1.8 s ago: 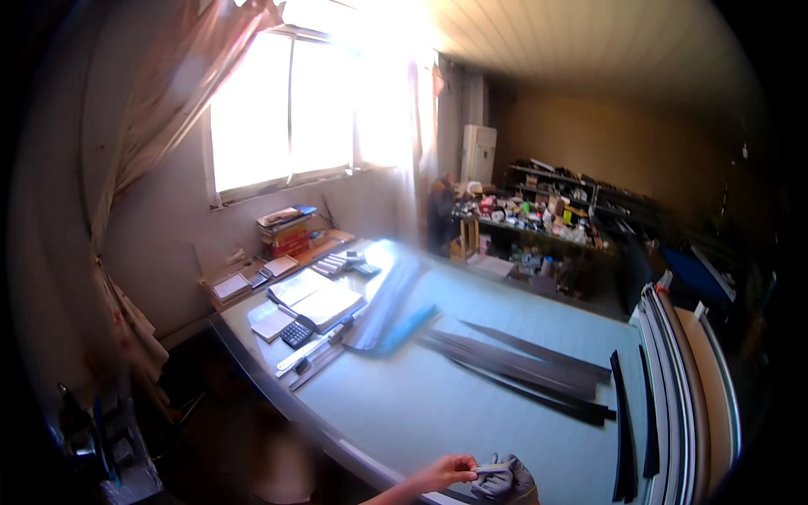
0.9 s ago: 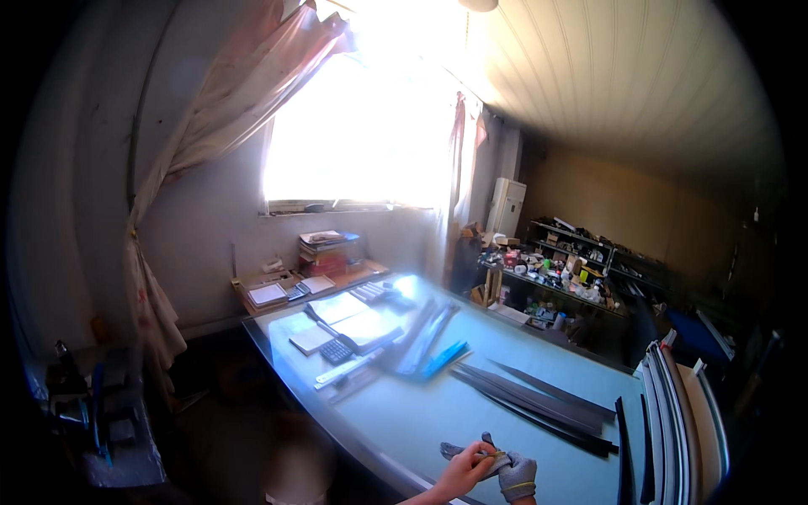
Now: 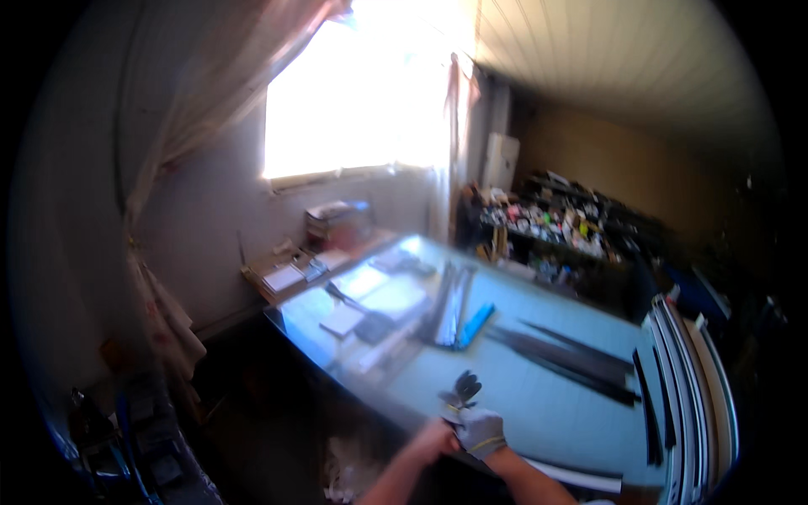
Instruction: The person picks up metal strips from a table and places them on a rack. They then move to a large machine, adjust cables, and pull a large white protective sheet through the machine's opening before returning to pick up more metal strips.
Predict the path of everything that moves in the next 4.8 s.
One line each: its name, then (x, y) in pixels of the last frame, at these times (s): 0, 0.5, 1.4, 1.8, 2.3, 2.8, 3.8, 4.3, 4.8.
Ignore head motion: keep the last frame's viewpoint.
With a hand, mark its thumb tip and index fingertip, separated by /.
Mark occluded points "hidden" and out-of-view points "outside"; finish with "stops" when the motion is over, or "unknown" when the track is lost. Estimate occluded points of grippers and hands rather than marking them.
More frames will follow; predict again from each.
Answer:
tapered gray and silver strip: (537, 471) (537, 471) (566, 473) (549, 475) outside outside hidden hidden hidden
left hand: (460, 429)/(464, 428) (526, 433)/(530, 431) (577, 469)/(574, 449) (533, 477)/(547, 456) outside/(560, 489) outside outside unknown
right hand: (454, 421)/(461, 421) (494, 463)/(496, 463) (581, 484)/(585, 474) (580, 494)/(583, 466) outside unknown

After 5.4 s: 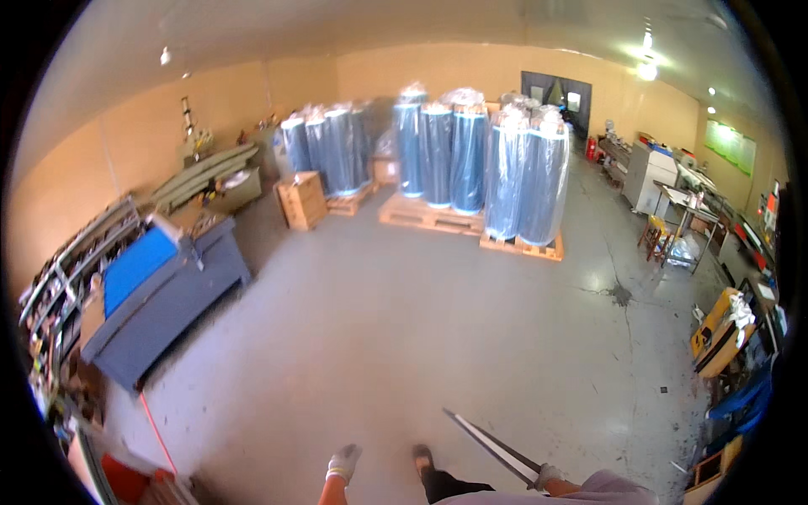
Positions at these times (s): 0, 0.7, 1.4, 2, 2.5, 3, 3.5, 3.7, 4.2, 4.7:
tapered gray and silver strip: (509, 458) (349, 264) (270, 194) (237, 175) (218, 170) (192, 200) (189, 207) (189, 197) hidden hidden
left hand: (360, 453)/(355, 450) (273, 372)/(275, 381) (251, 218)/(248, 218) (254, 185)/(252, 181) (223, 186)/(217, 184) (196, 210)/(190, 212) (194, 216)/(186, 215) (211, 203)/(204, 203) (225, 191)/(225, 195) (248, 166)/(248, 169)
right hand: (525, 490)/(545, 472) (382, 296)/(392, 286) (292, 209)/(294, 206) (257, 183)/(256, 182) (229, 175)/(225, 171) (260, 182)/(261, 183) (259, 182)/(264, 183) (256, 177)/(259, 179) (264, 171)/(267, 174) (282, 170)/(282, 172)

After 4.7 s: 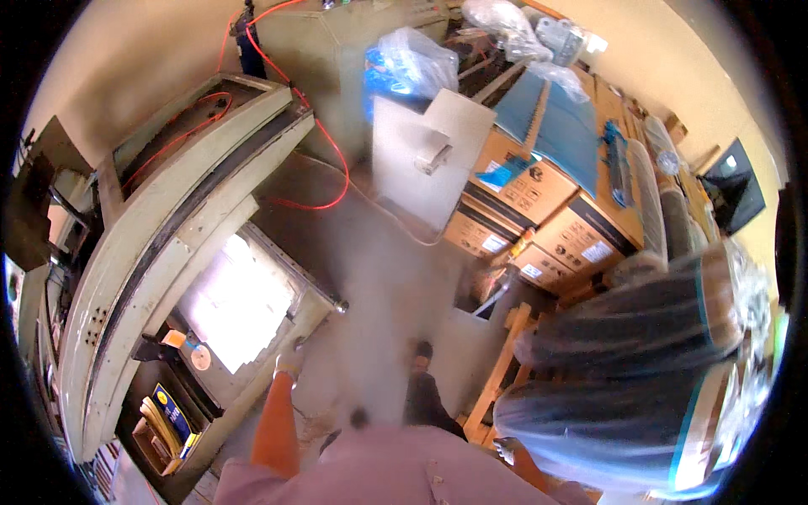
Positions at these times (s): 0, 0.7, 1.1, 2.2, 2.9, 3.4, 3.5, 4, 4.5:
red air hose with black connector: (316, 121) (316, 121) (316, 121) (310, 122) (337, 105) (331, 107) (330, 107) (322, 122) (330, 133)
left hand: (302, 347)/(297, 343) (293, 231)/(284, 226) (305, 130)/(306, 114) (305, 137)/(300, 133) (308, 145)/(300, 139) (306, 144)/(299, 137) (305, 141)/(299, 134) (306, 140)/(301, 135) (308, 134)/(300, 126)
right hand: (500, 438)/(496, 436) (456, 236)/(457, 236) (354, 145)/(357, 145) (302, 118)/(303, 115) (333, 93)/(335, 90) (327, 93)/(330, 87) (326, 93)/(327, 87) (314, 112)/(316, 108) (314, 128)/(315, 125)

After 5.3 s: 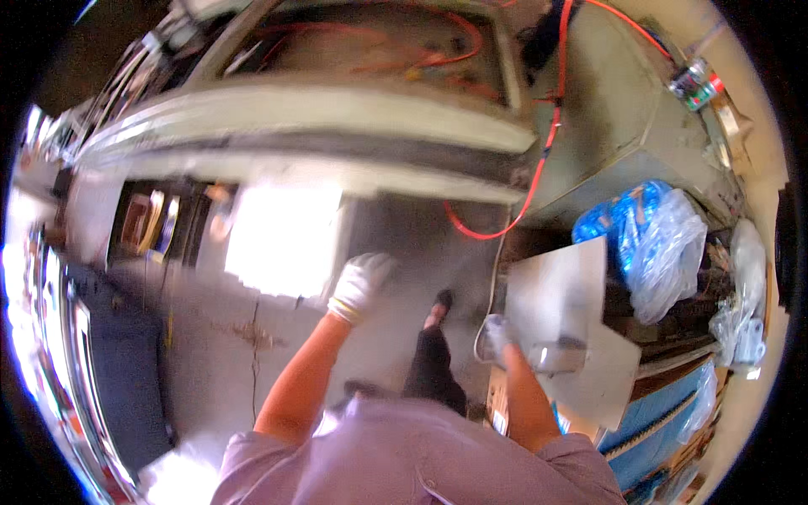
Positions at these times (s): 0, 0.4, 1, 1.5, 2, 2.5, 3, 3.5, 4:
left hand: (391, 285)/(390, 260) (238, 480)/(246, 487) (241, 434)/(243, 433) (192, 378)/(194, 377) (170, 350)/(173, 351) (176, 339)/(180, 344) stops
right hand: (483, 323)/(484, 325) (460, 402)/(463, 401) (340, 354)/(345, 350) (310, 337)/(316, 339) (293, 360)/(298, 363) (285, 377)/(293, 376) (301, 380)/(307, 375) (288, 386)/(295, 380) (263, 368)/(276, 359)

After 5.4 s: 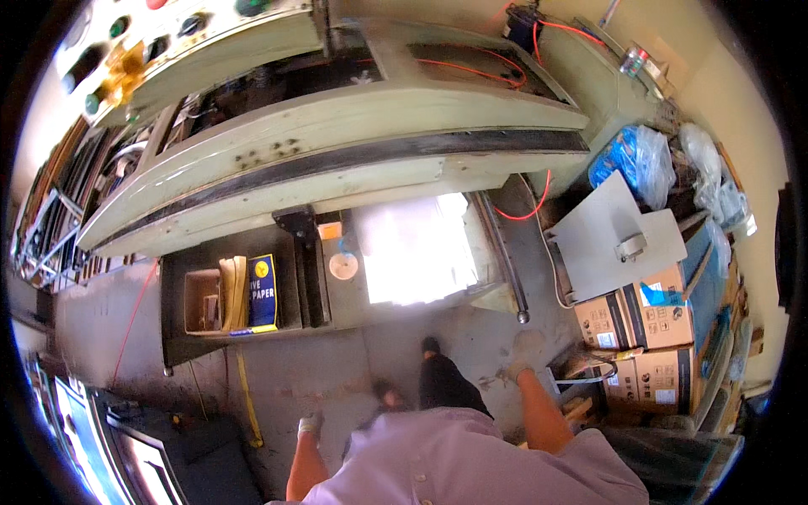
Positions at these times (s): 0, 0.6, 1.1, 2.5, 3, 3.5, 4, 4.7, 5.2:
tapered gray and silver strip: hidden hidden hidden hidden hidden (402, 142) (343, 162) (354, 254) (263, 478)
long white protective sheet: hidden hidden (403, 108) (383, 255) (352, 257) stops
left hand: (319, 410)/(321, 416) (344, 240)/(337, 221) (367, 156)/(358, 144) (332, 277)/(338, 277) (343, 205)/(320, 198) (362, 156)/(341, 141) (348, 179)/(358, 184) (388, 318)/(387, 310) (238, 484)/(237, 473)
right hand: (492, 356)/(498, 357) (457, 175)/(467, 168) (435, 134)/(440, 121) (478, 261)/(477, 249) (464, 113)/(468, 106) (440, 123)/(441, 117) (377, 162)/(379, 153) (427, 304)/(415, 262) (363, 456)/(316, 434)

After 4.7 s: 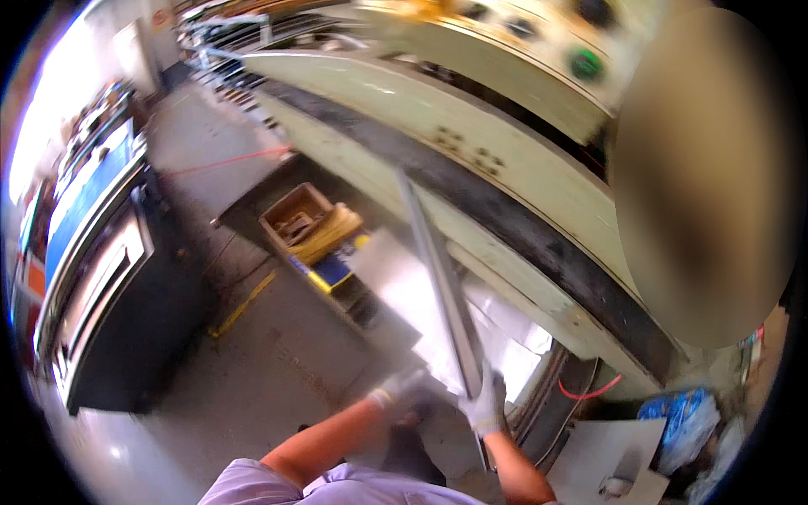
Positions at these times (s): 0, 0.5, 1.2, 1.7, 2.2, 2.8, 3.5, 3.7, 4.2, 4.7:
tapered gray and silver strip: (95, 297) (95, 297) (95, 297) (95, 297) (104, 295) (165, 291) (463, 253) (507, 242) (543, 251) (538, 249)
tapered gray and silver strip: (452, 309) (193, 364) (102, 269) (102, 266) (109, 252) (109, 252) hidden hidden hidden hidden
left hand: (426, 378)/(429, 371) (171, 346)/(181, 340) (110, 319)/(118, 319) (97, 317)/(85, 305) (95, 322)/(90, 309) (141, 296)/(145, 270) (414, 234)/(434, 208) (455, 225)/(472, 202) (476, 224)/(501, 204) (474, 226)/(493, 198)
right hand: (461, 397)/(488, 361) (286, 440)/(275, 391) (121, 252)/(108, 240) (114, 252)/(108, 239) (123, 279)/(114, 265) (205, 326)/(200, 282) (519, 315)/(542, 285) (555, 302)/(572, 268) (569, 299)/(586, 262) (604, 316)/(604, 312)

